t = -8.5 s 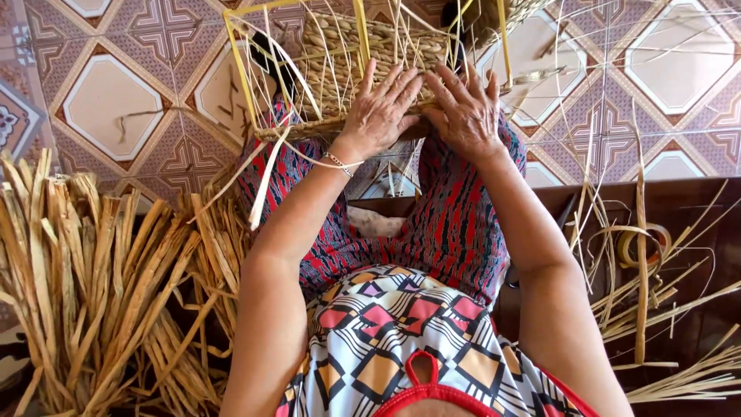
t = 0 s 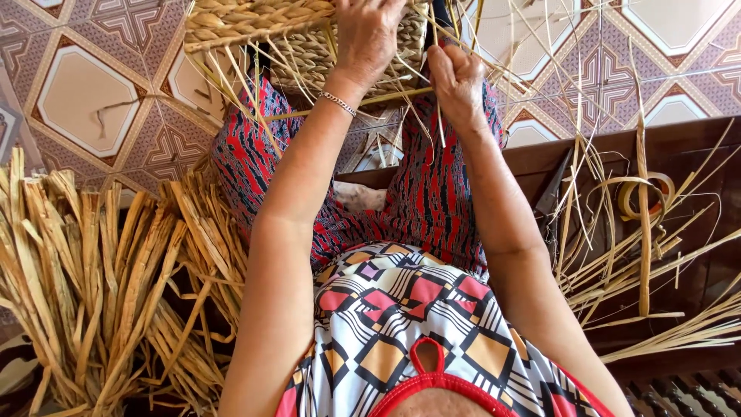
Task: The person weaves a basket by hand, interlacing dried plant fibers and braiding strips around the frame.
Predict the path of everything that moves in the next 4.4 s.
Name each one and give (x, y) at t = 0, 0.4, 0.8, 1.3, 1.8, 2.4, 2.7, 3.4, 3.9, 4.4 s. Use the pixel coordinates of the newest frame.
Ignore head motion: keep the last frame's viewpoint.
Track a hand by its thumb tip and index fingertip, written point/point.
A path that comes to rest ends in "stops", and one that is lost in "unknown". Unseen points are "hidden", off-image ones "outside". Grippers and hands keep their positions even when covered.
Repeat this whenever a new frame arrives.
partly woven basket with yellow wire frame: (318, 29) (320, 27) (321, 26) (316, 32) (372, 26) (366, 17) (383, 15) (385, 12) (375, 11) (369, 6)
right hand: (437, 47)/(443, 78) (429, 61)/(436, 89) (439, 89)/(442, 87) (420, 40)/(414, 31) (427, 44)/(420, 52) (432, 40)/(440, 65) (425, 33)/(437, 55) (333, 94)/(324, 82) (302, 86)/(312, 76) (322, 91)/(325, 69)

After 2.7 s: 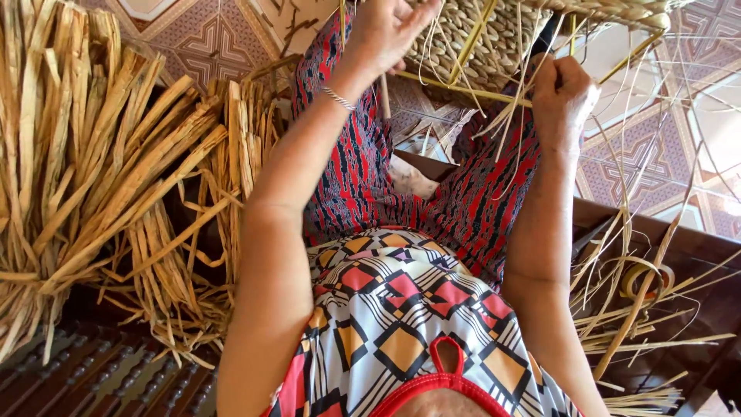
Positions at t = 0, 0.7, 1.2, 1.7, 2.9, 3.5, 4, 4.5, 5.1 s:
partly woven basket with yellow wire frame: (521, 21) (528, 19) (526, 14) (520, 6) outside outside outside outside outside
left hand: (434, 5)/(413, 33) (416, 8)/(422, 16) (358, 23)/(367, 22) (381, 28)/(375, 35) unknown
right hand: (551, 57)/(548, 83) (440, 73)/(438, 57) (413, 51)/(426, 46) (434, 65)/(449, 45) (405, 10)/(402, 39) (410, 26)/(404, 50) (410, 27)/(405, 49) (408, 29)/(406, 58) (450, 30)/(453, 55)

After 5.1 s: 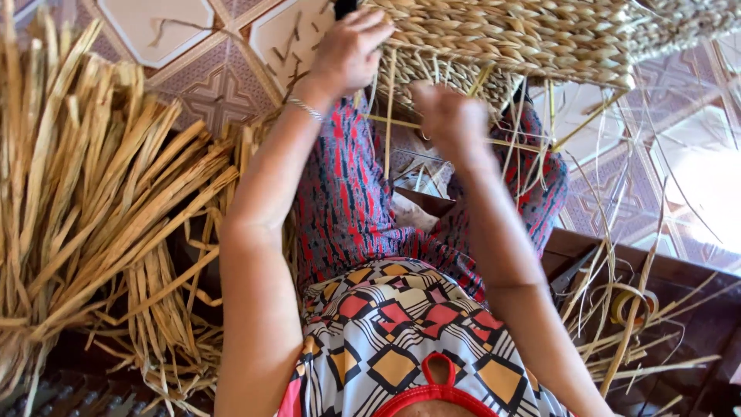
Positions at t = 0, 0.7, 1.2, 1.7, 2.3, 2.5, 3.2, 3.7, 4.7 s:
partly woven basket with yellow wire frame: (500, 44) (491, 58) (525, 18) outside (465, 93) (459, 98) (481, 94) (474, 105) (476, 113)
left hand: (383, 40)/(389, 25) outside/(348, 15) outside outside (335, 71)/(350, 75) (328, 67)/(348, 82) (399, 111)/(406, 72) (417, 125)/(408, 84) (465, 145)/(486, 101)
right hand: (428, 85)/(432, 105) (623, 41)/(625, 52) (678, 33)/(682, 39) outside/(721, 7) (597, 117)/(579, 114) (592, 117)/(566, 113) (500, 125)/(496, 106) (462, 125)/(479, 69) (509, 130)/(527, 91)

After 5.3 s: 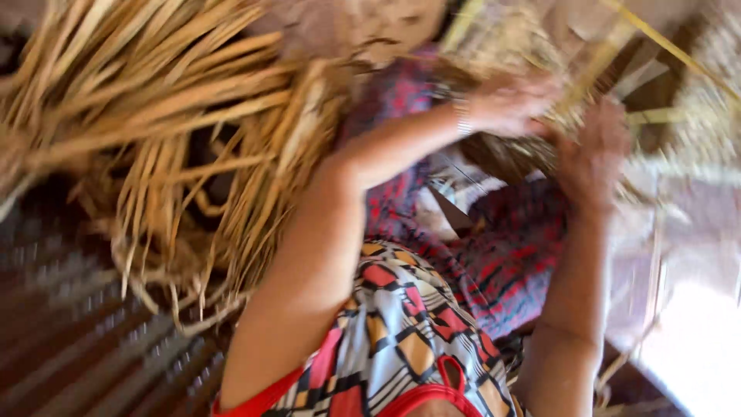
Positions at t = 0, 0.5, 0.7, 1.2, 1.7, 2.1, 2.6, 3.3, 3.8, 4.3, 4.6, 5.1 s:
partly woven basket with yellow wire frame: (556, 122) (530, 118) (524, 103) (524, 103) (544, 106) (556, 107) (558, 119) (562, 112) (567, 118) stops
long dried fiber strip: hidden hidden hidden (305, 90) (465, 155) (445, 142) (448, 136) (476, 162) (458, 155) (456, 155) (454, 159) (456, 145)
left hand: (545, 131)/(554, 88) (502, 120)/(509, 111) (350, 66)/(349, 66) (330, 35)/(318, 39) unknown
right hand: (556, 130)/(591, 106) (558, 124)/(572, 103) (580, 115)/(583, 97) (504, 103)/(500, 100) (505, 47)/(505, 33) (466, 53)/(464, 37) (462, 56)/(455, 50) (475, 72)/(479, 58) (485, 57)/(489, 50) (491, 72)/(490, 70) (481, 77)/(479, 70) (504, 71)/(523, 85)

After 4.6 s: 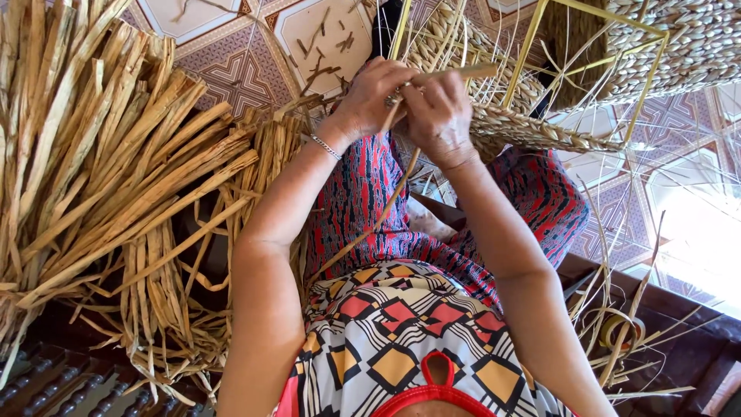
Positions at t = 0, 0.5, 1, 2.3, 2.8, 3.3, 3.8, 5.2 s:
long dried fiber strip: (409, 171) (410, 155) (407, 154) (475, 182) (446, 151) (463, 142) (458, 158) (468, 142)
left hand: (413, 92)/(415, 73) (406, 73)/(397, 71) (413, 55)/(409, 39) (418, 75)/(422, 75) (426, 73)/(417, 70) (422, 70)/(421, 73) (439, 118)/(430, 101) (433, 68)/(436, 68)
right hand: (412, 92)/(408, 86) (435, 78)/(456, 87) (429, 100)/(445, 108) (465, 92)/(476, 105) (441, 96)/(460, 104) (440, 119)/(460, 124) (460, 75)/(471, 89) (463, 135)/(482, 105)

